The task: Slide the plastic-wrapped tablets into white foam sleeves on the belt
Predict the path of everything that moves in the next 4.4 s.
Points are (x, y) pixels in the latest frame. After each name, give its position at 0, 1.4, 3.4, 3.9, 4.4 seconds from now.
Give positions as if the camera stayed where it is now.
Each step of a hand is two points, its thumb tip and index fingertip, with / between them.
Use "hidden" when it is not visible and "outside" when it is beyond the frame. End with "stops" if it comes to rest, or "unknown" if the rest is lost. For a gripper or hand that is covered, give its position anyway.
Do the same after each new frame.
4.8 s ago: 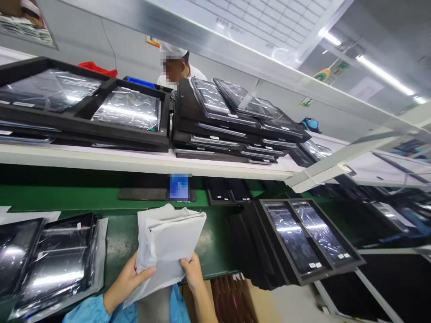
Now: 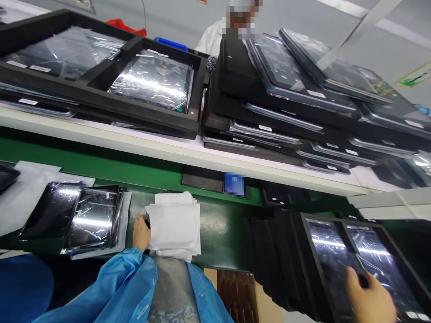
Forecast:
plastic-wrapped black tablet: hidden hidden (147, 220) (169, 237) (181, 241)
white foam sleeve: (172, 227) (169, 229) (235, 230) stops
left hand: (153, 223)/(146, 216) (145, 220)/(142, 219) (116, 222)/(117, 219) (143, 250)/(138, 244) unknown
right hand: (338, 258)/(346, 264) (198, 227)/(198, 233) (188, 215)/(192, 197) (219, 219)/(218, 204) (231, 228)/(229, 214)

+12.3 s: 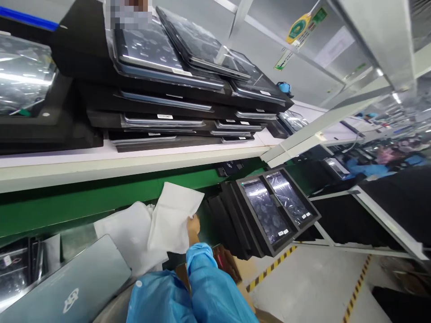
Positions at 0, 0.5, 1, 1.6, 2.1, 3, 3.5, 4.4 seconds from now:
white foam sleeve: (174, 218) (178, 251) (187, 213) (186, 222) stops
plastic-wrapped silver-backed tablet: hidden hidden (87, 264) (97, 252) (81, 269) (185, 211) stops
right hand: (192, 219)/(195, 217) (199, 243)/(203, 243) (203, 207)/(210, 210) (127, 225)/(130, 221) (116, 247)/(125, 235) (192, 206)/(192, 208) (148, 235)/(153, 230) (145, 243)/(146, 240)

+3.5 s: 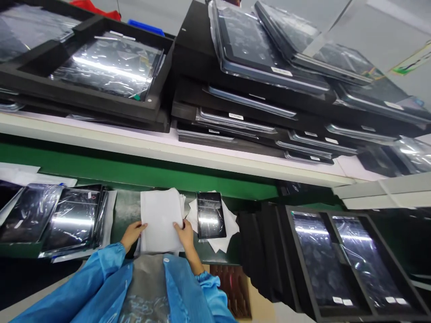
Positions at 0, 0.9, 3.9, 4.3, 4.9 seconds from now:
white foam sleeve: hidden hidden hidden (209, 298) (160, 226)
left hand: (148, 223)/(147, 225) (148, 213)/(145, 215) (215, 205)/(212, 201) (175, 204)/(178, 197) (152, 200)/(151, 206)
right hand: (174, 223)/(178, 221) (170, 229)/(172, 227) unknown

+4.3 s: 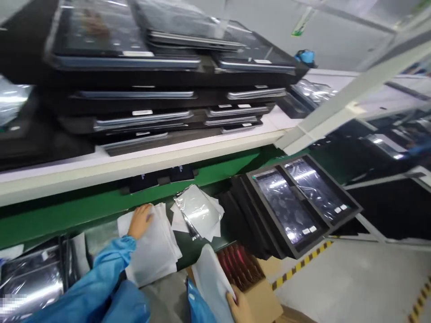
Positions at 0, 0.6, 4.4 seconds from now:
white foam sleeve: (214, 285) (145, 245) (226, 299)
left hand: (152, 215)/(153, 207) (125, 224)/(126, 230) (153, 204)/(153, 201)
right hand: (226, 290)/(222, 291) (163, 253)/(168, 248) (226, 302)/(229, 313)

